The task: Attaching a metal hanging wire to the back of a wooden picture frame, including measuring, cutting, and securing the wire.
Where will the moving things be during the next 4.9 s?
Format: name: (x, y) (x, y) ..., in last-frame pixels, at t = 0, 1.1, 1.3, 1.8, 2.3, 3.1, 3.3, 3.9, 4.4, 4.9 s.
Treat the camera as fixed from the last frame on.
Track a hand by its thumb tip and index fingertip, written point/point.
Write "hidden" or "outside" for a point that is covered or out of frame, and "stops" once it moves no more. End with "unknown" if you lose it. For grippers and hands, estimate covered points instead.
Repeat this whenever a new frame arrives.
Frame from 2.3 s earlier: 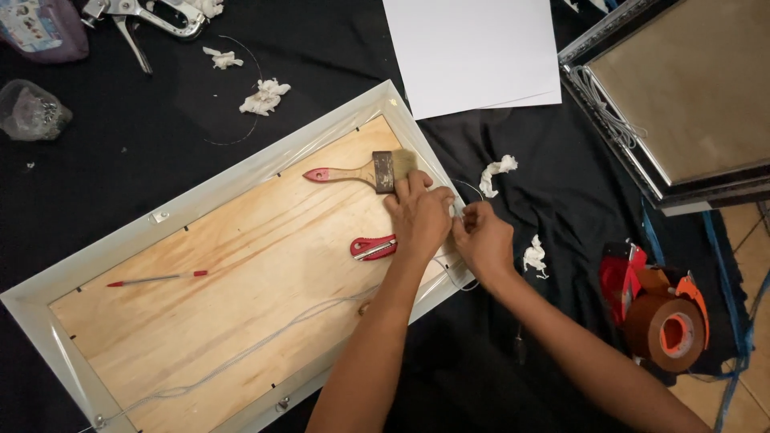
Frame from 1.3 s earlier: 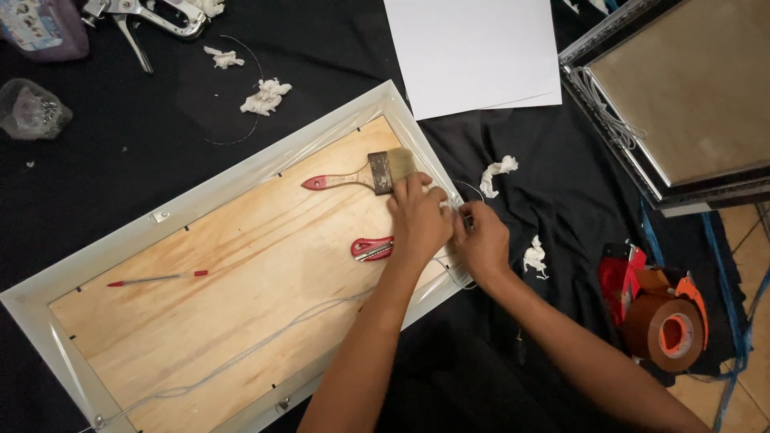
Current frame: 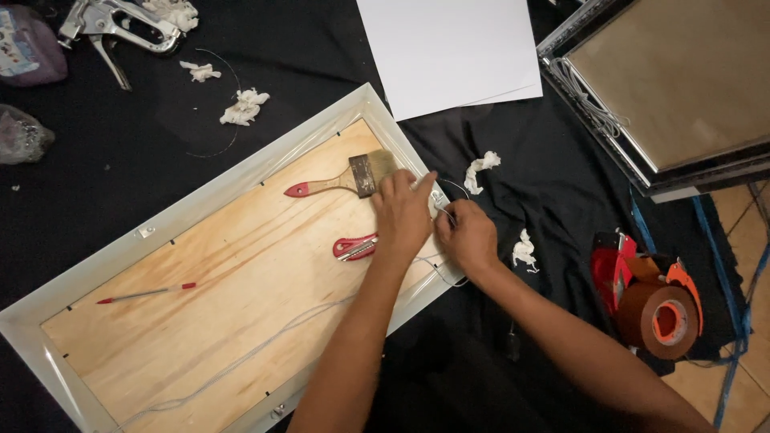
left hand: (427, 203)/(433, 184) (432, 194)/(430, 191) (433, 199)/(442, 188) (434, 198)/(444, 165) (432, 209)/(443, 183) (419, 220)/(411, 204) (426, 205)/(422, 194) (421, 198)/(415, 181) (416, 204)/(410, 202) (424, 199)/(426, 187)

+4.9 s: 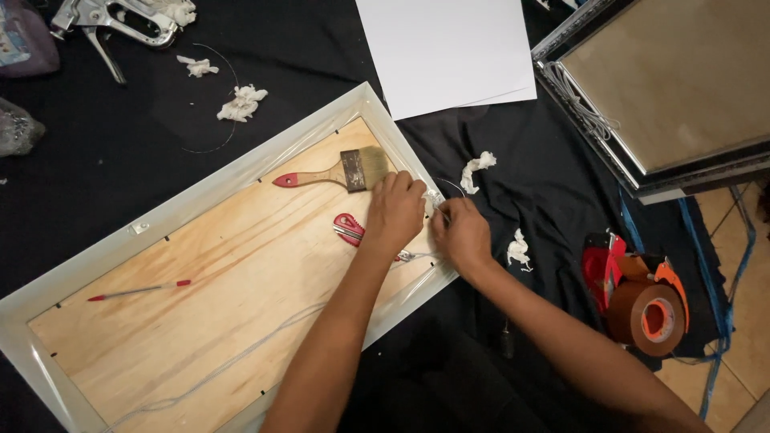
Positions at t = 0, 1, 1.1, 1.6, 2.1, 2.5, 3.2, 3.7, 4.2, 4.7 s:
left hand: (421, 200)/(423, 189) (423, 200)/(436, 177) (424, 202)/(436, 174) (427, 203)/(435, 170) (426, 202)/(435, 168) (425, 201)/(436, 166) (425, 200)/(435, 165) (424, 203)/(429, 156) (420, 200)/(432, 159) (415, 194)/(420, 169)

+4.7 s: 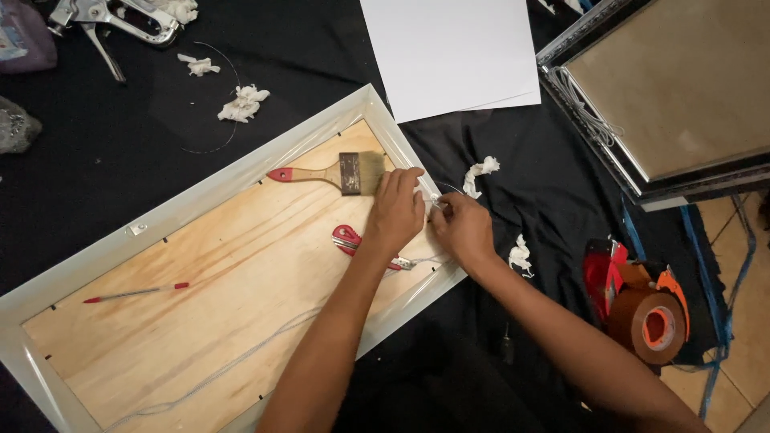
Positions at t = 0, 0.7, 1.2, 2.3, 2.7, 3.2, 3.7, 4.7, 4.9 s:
thin grey hanging wire: (291, 324) (289, 324) (289, 323) (289, 326) (290, 323) (291, 324) (291, 323) (251, 336) (248, 338)
red utility knife: (354, 243) (354, 243) (354, 243) (354, 243) (354, 243) (354, 243) (354, 243) (373, 246) (363, 245)
left hand: (419, 196)/(425, 171) (421, 205)/(430, 200) (422, 200)/(426, 196) (424, 203)/(434, 197) (429, 205)/(435, 197) (430, 202)/(428, 203) (421, 203)/(417, 203) (354, 195)/(346, 194) (345, 218)/(336, 217)
right hand: (437, 213)/(441, 204) (435, 212)/(440, 207) (438, 195)/(438, 195) (443, 217)/(444, 213) (439, 214)/(443, 213) (439, 215)/(440, 211) (435, 218)/(440, 208) (380, 259)/(393, 228) (368, 258)/(373, 234)

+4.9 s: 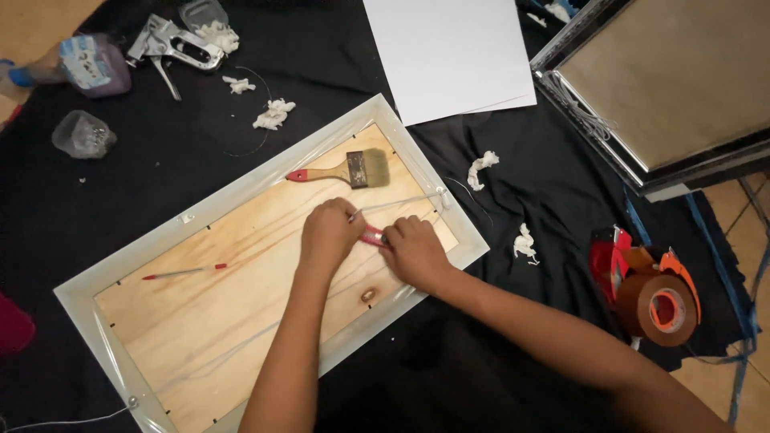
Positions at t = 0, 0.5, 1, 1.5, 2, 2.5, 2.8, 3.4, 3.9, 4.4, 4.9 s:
thin grey hanging wire: (274, 326) (320, 269) (301, 273) (264, 303) (281, 295) (318, 268) (284, 293) (301, 292) (306, 286) (298, 294) (301, 292)
red utility knife: (374, 236) (511, 184) (523, 192) stops
left hand: (359, 216)/(351, 217) (313, 263)/(308, 266) (291, 301)/(279, 276) (239, 321)/(239, 323) (264, 316)/(258, 306) (315, 274)/(315, 268) (346, 253)/(345, 250) (401, 221)/(399, 238) (397, 230)/(399, 232) (387, 236)/(389, 237) (402, 227)/(402, 233)
right hand: (381, 255)/(385, 232) (505, 207)/(522, 187) (376, 211)/(377, 202) (367, 219)/(361, 203) (387, 218)/(377, 204) (365, 215)/(364, 212) (374, 229)/(359, 223) (404, 266)/(396, 271) (406, 237)/(408, 238) (416, 226)/(410, 232) (359, 280)/(363, 290)

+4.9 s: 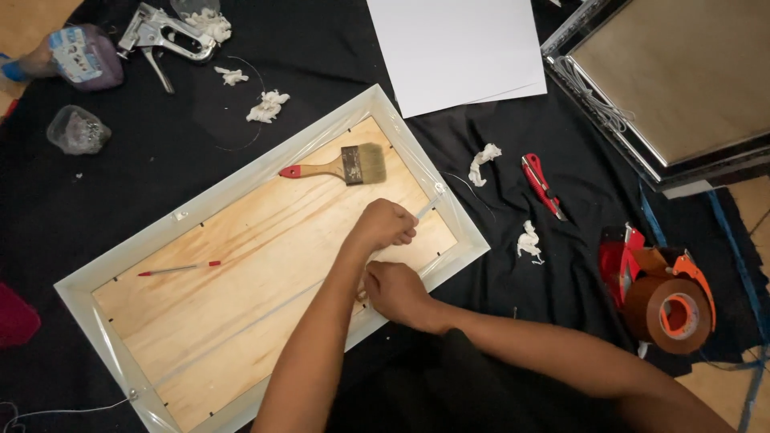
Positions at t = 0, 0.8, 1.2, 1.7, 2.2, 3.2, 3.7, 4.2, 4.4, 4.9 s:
left hand: (412, 222)/(413, 228) (411, 227)/(416, 226) (413, 220)/(414, 220) (419, 220)/(422, 220) stops
right hand: (368, 275)/(373, 285) (462, 192)/(458, 196) (393, 172)/(391, 171) (435, 220)/(439, 206) (411, 225)/(417, 217) (401, 171)/(405, 177) (422, 222)/(426, 215) (417, 221)/(421, 224) (422, 216)/(425, 224) (420, 168)/(427, 175)

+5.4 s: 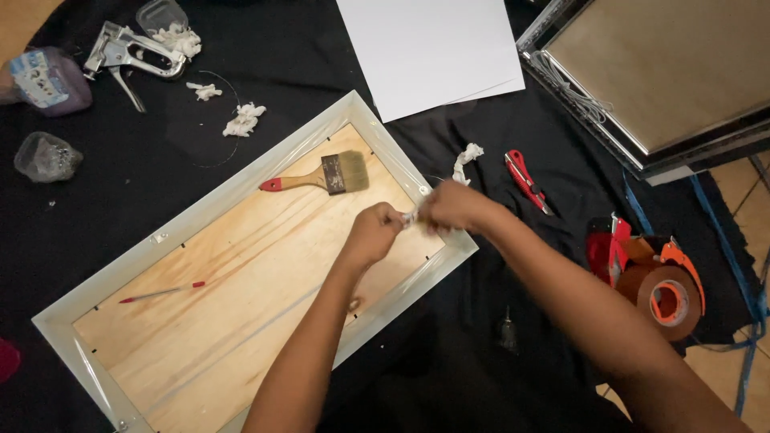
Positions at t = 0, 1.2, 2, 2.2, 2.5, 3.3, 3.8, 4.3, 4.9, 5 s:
right hand: (424, 222)/(425, 222) (393, 180)/(398, 190) (417, 219)/(416, 225) (431, 205)/(432, 213) (407, 188)/(417, 195) (426, 200)/(425, 201) (421, 215)/(423, 209) stops

